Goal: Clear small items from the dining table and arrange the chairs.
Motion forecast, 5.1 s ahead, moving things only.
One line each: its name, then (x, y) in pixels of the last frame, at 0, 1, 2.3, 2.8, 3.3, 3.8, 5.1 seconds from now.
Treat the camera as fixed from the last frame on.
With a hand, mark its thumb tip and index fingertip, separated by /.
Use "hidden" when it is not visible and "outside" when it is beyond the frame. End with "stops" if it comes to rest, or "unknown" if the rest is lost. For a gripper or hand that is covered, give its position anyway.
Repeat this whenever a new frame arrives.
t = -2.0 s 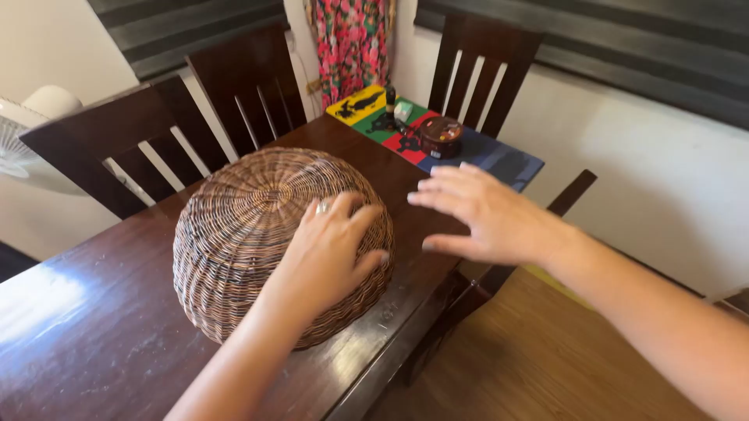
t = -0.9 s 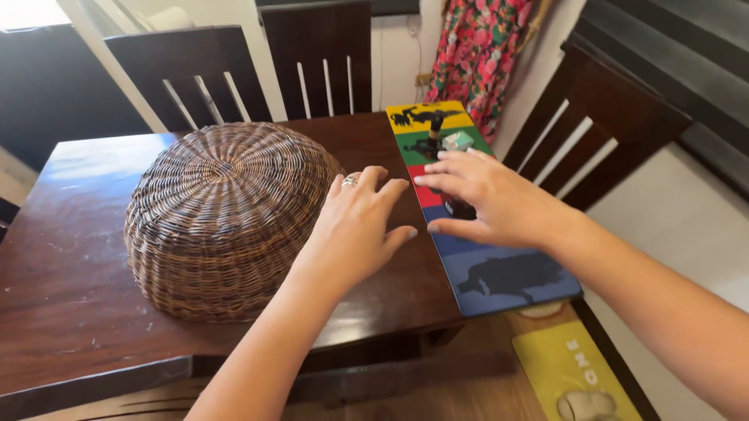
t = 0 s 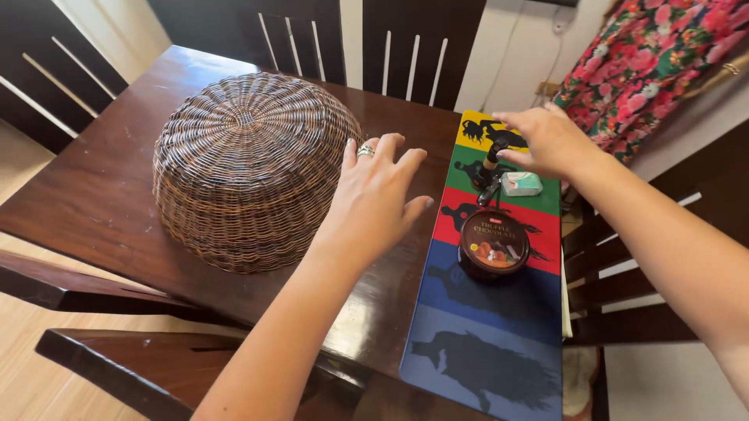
large black flashlight: (493, 159) (487, 165) (451, 106) (466, 91) (492, 99) (454, 118) (423, 149)
small silver flashlight: (488, 193) (488, 193) (474, 211) (467, 140) (480, 142) (457, 136) (435, 156)
small green and white plastic box: (522, 184) (522, 184) (522, 184) (522, 184) (522, 184) (511, 202) (446, 118)
left hand: (424, 201)/(418, 150) (443, 161)/(439, 121) (457, 129)/(438, 114) (479, 110)/(465, 94) (502, 141)/(486, 107) (464, 145)/(451, 100) (452, 157)/(448, 142)
right hand: (502, 156)/(496, 117) (490, 166)/(487, 151) (472, 198)/(488, 180) (471, 135)/(465, 111) (490, 129)/(473, 103) (510, 226)/(500, 185) (455, 155)/(444, 96)

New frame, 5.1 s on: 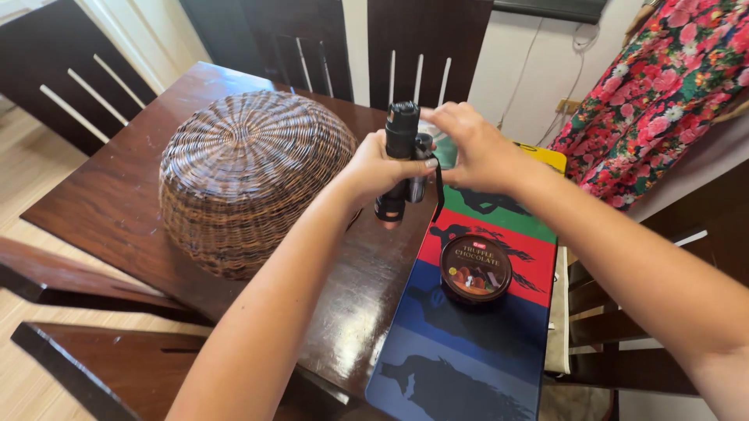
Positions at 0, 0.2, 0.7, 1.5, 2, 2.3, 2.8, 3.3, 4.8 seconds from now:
large black flashlight: (397, 161) (368, 166) (349, 177) (313, 198) (285, 199) (195, 215) outside hidden hidden
small silver flashlight: (419, 168) (393, 168) (374, 180) (338, 201) (313, 199) (232, 210) outside hidden hidden
small green and white plastic box: (428, 131) (408, 145) (385, 159) (339, 184) (300, 188) (184, 221) outside hidden hidden
round brown truffle chocolate tub: (476, 269) (476, 269) (463, 254) (443, 252) (393, 215) (328, 192) outside outside hidden
left hand: (430, 170)/(429, 155) (404, 168)/(400, 152) (386, 180)/(383, 160) (350, 196)/(347, 177) (324, 196)/(321, 173) (245, 205)/(238, 180) outside unknown
right hand: (436, 168)/(422, 109) (429, 183)/(415, 95) (455, 288)/(441, 218) (458, 230)/(463, 232) (411, 190)/(416, 193) (339, 146)/(347, 150) outside outside unknown

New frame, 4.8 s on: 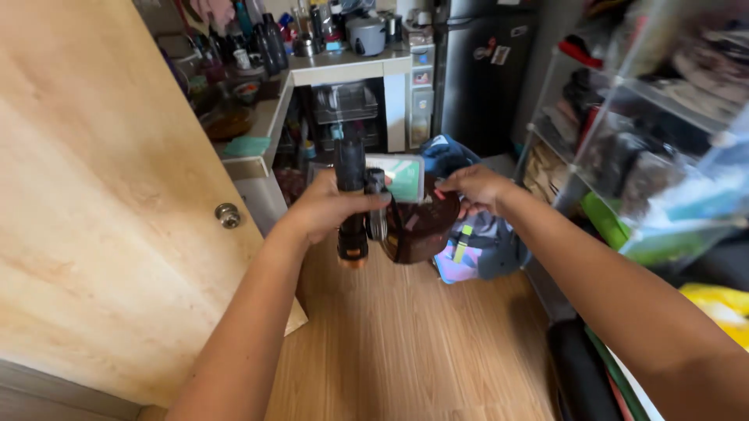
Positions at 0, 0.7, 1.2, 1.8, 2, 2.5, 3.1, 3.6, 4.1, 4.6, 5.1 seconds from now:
large black flashlight: (351, 199) (329, 72) (309, 42) (291, 27) (285, 30) (295, 17) (310, 35) (309, 43) (311, 50) (304, 43) (292, 27)
small silver flashlight: (376, 203) (343, 81) (322, 52) (302, 33) (299, 38) (305, 22) (319, 39) (315, 49) (313, 51) (311, 52) hidden
small green and white plastic box: (399, 178) (355, 59) (332, 34) (307, 17) (302, 21) (309, 10) (322, 32) (339, 54) (335, 59) (326, 47) hidden
round brown truffle chocolate tub: (421, 223) (375, 106) (351, 78) (328, 64) (326, 68) (344, 68) (330, 32) stops
left hand: (384, 202)/(388, 180) (349, 75)/(346, 70) (327, 48)/(325, 42) (306, 27)/(305, 26) (298, 30)/(295, 31) (307, 16)/(306, 20) (321, 35)/(317, 35) (317, 49)/(314, 49) (321, 53)/(316, 56) (317, 51)/(296, 49) (259, 37)/(251, 41)
right hand: (439, 184)/(442, 193) (380, 86)/(385, 94) (357, 64)/(360, 72) (339, 55)/(342, 64) (338, 59)/(341, 64) (355, 67)/(358, 73) (324, 27)/(319, 31) (341, 49)/(343, 51) (336, 54)/(340, 59) (318, 35)/(323, 35) (250, 26)/(252, 30)

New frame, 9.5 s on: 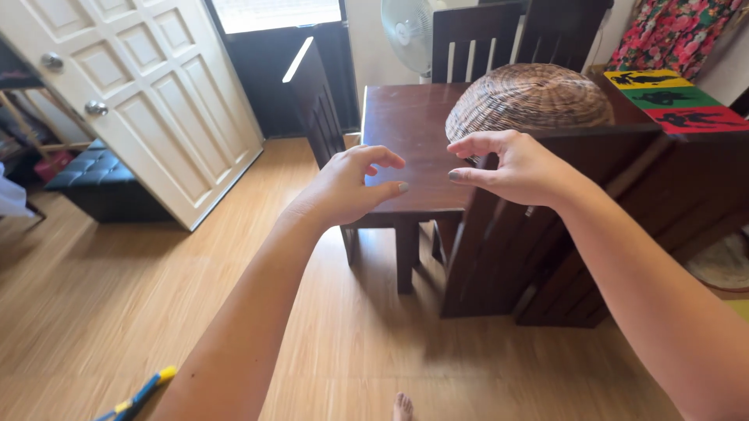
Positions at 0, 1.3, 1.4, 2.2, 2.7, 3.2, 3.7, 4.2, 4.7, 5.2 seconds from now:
left hand: (402, 189)/(398, 167) (343, 64)/(359, 52) (343, 60)/(360, 49) (335, 66)/(354, 57) (330, 68)/(351, 59) (317, 64)/(341, 56) (314, 62)/(337, 53) (315, 60)/(337, 51) (328, 58)/(349, 46) (322, 42)/(344, 29)
right hand: (455, 175)/(452, 150) (389, 82)/(414, 65) (387, 82)/(415, 65) (339, 75)/(371, 62) (318, 66)/(352, 52) (311, 73)/(349, 60) (305, 68)/(340, 53) unknown

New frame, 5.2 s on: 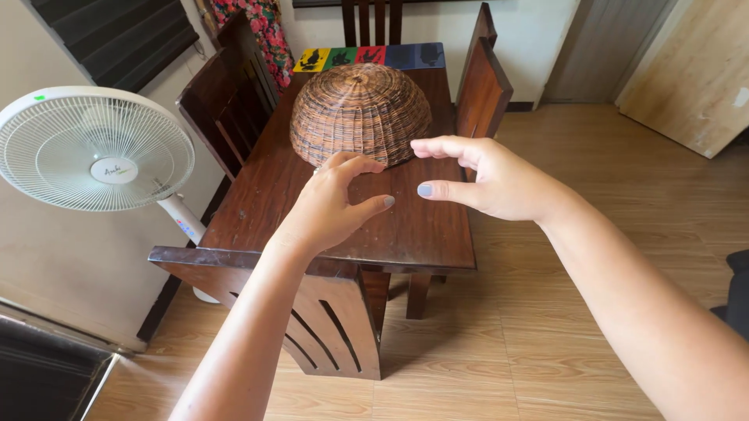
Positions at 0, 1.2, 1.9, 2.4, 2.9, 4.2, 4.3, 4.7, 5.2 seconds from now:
left hand: (387, 203)/(378, 168) (327, 209)/(322, 181) (308, 224)/(305, 202) (314, 230)/(309, 210) (313, 234)/(307, 212) (313, 238)/(309, 216) (316, 240)/(314, 220) (312, 220)/(315, 196) (312, 221)/(314, 196)
right hand: (422, 194)/(411, 147) (376, 199)/(379, 170) (330, 220)/(340, 186) (348, 226)/(358, 195) (355, 226)/(363, 198) (360, 225)/(369, 193) (361, 225)/(370, 193) (368, 223)/(375, 187) (372, 221)/(379, 186)

